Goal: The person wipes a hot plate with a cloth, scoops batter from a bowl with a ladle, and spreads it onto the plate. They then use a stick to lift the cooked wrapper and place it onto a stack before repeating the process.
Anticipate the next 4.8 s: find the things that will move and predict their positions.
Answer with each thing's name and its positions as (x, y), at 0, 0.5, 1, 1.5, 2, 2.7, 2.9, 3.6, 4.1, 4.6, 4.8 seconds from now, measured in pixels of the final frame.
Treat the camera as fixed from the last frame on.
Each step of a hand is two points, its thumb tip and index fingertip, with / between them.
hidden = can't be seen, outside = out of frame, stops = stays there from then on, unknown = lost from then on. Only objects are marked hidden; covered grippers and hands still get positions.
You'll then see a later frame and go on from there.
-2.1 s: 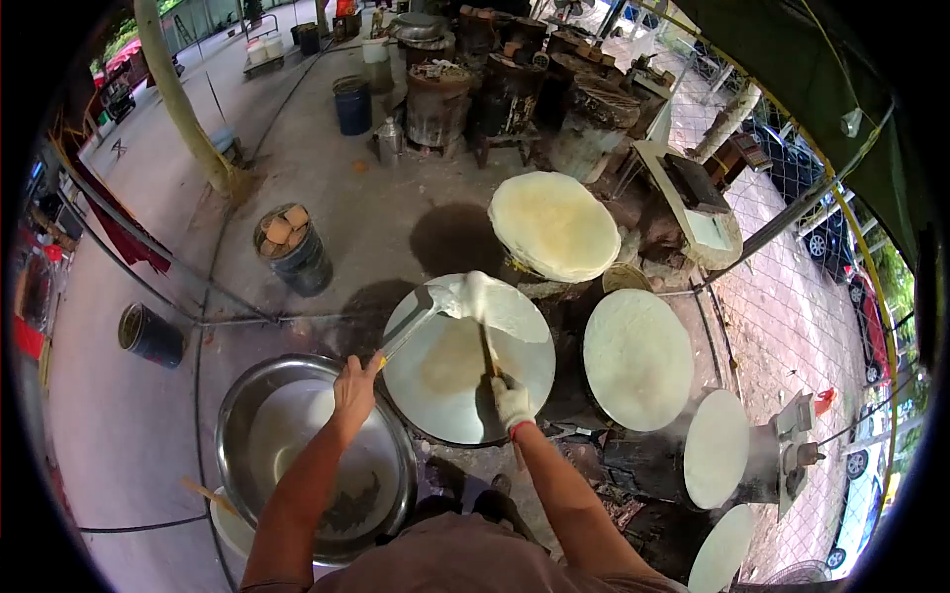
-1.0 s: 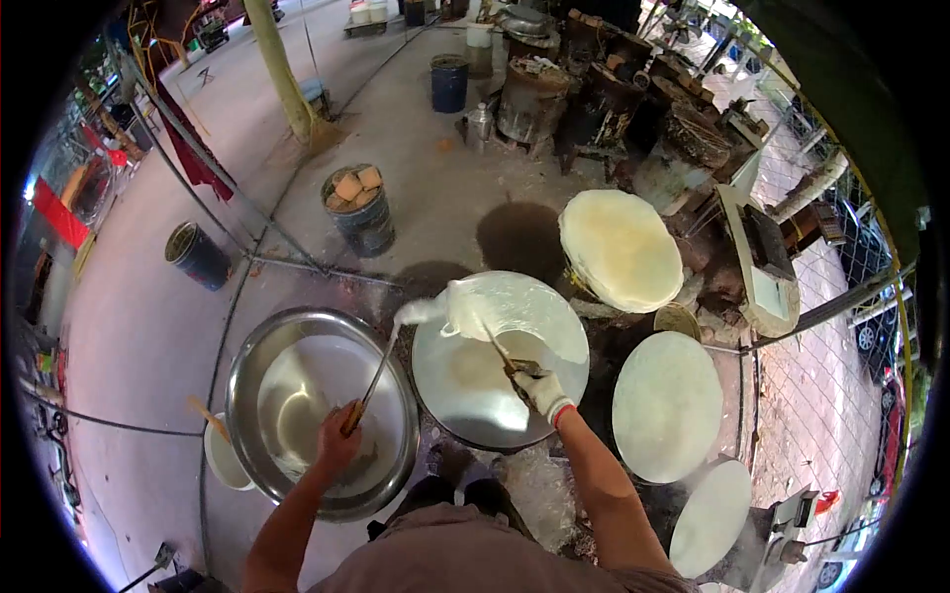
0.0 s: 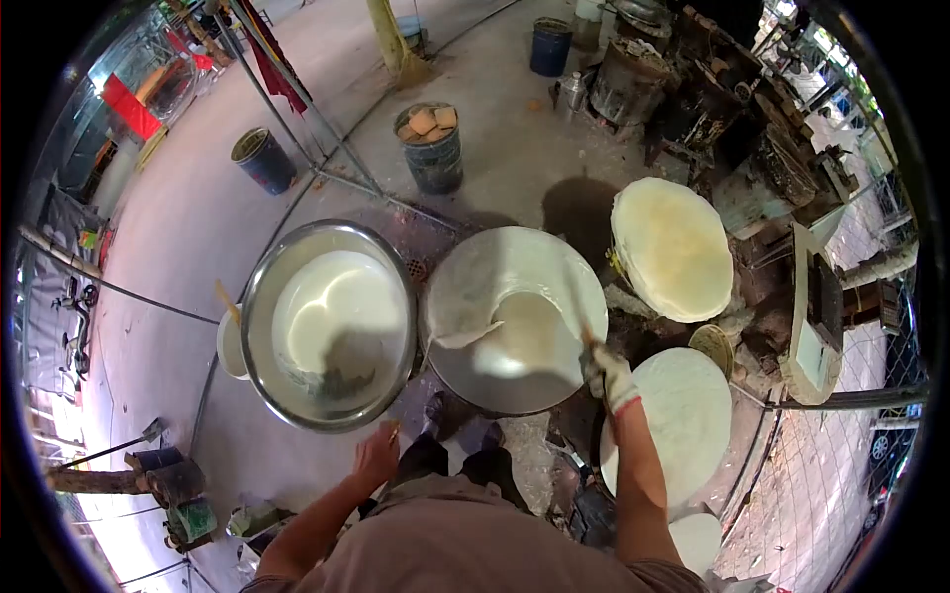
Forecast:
long-handled metal ladle: (408, 388) (407, 423) (383, 375) (247, 336) (245, 357) (347, 442) (374, 456) (359, 428) (367, 420) (401, 447) (401, 446)
flat wooden spreading stick: (592, 350) (506, 373) (488, 437) (391, 378) (450, 418) (520, 434) (506, 443) (563, 424) (541, 390) (540, 390) (570, 377)
left hand: (394, 439)/(389, 431) (390, 467)/(387, 456) (335, 440)/(335, 422) (242, 403)/(246, 399) (236, 422)/(243, 410) (333, 503)/(344, 491) (357, 518)/(368, 504) (336, 489)/(344, 478) (341, 477)/(349, 467) (384, 496)/(387, 490) (391, 487)/(390, 490)
right hand: (596, 350)/(585, 353) (535, 391)/(536, 393) (471, 446)/(469, 439) (382, 392)/(390, 392) (429, 424)/(435, 423) (512, 462)/(522, 454) (509, 474)/(516, 468) (529, 435)/(541, 421) (529, 422)/(539, 413) (546, 405)/(549, 395) (553, 384)/(552, 376)

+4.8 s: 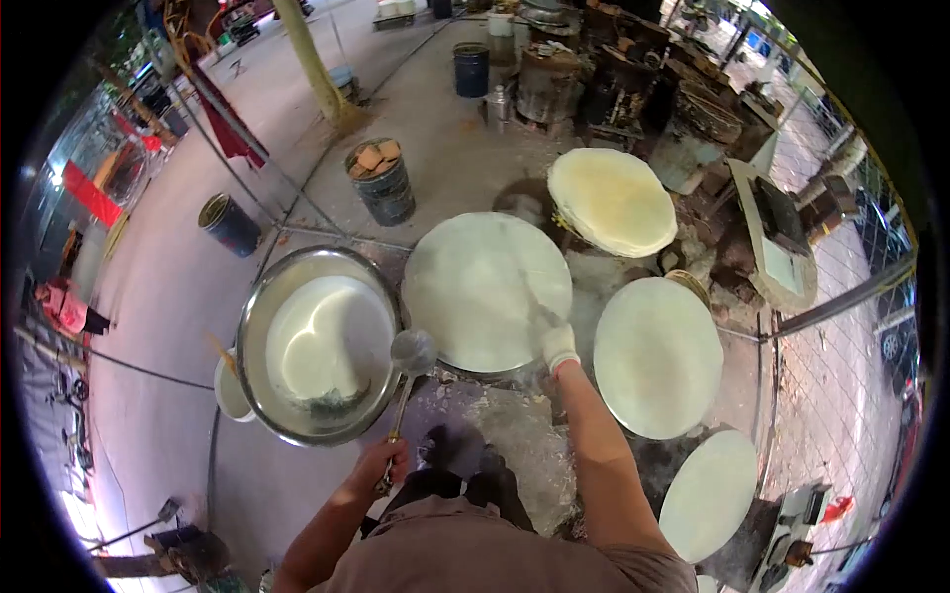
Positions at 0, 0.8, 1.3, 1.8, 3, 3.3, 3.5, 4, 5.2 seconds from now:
long-handled metal ladle: (404, 397) (367, 330) (357, 387) (537, 587) outside outside outside outside outside
flat wooden spreading stick: (545, 316) (505, 370) (503, 468) outside outside outside outside hidden outside
left hand: (402, 442)/(402, 447) (357, 383)/(356, 389) (346, 439)/(342, 435) (485, 589)/(489, 588) outside outside outside outside outside
right hand: (530, 324)/(529, 322) (495, 377)/(494, 373) (490, 492)/(497, 484) outside outside outside outside outside outside

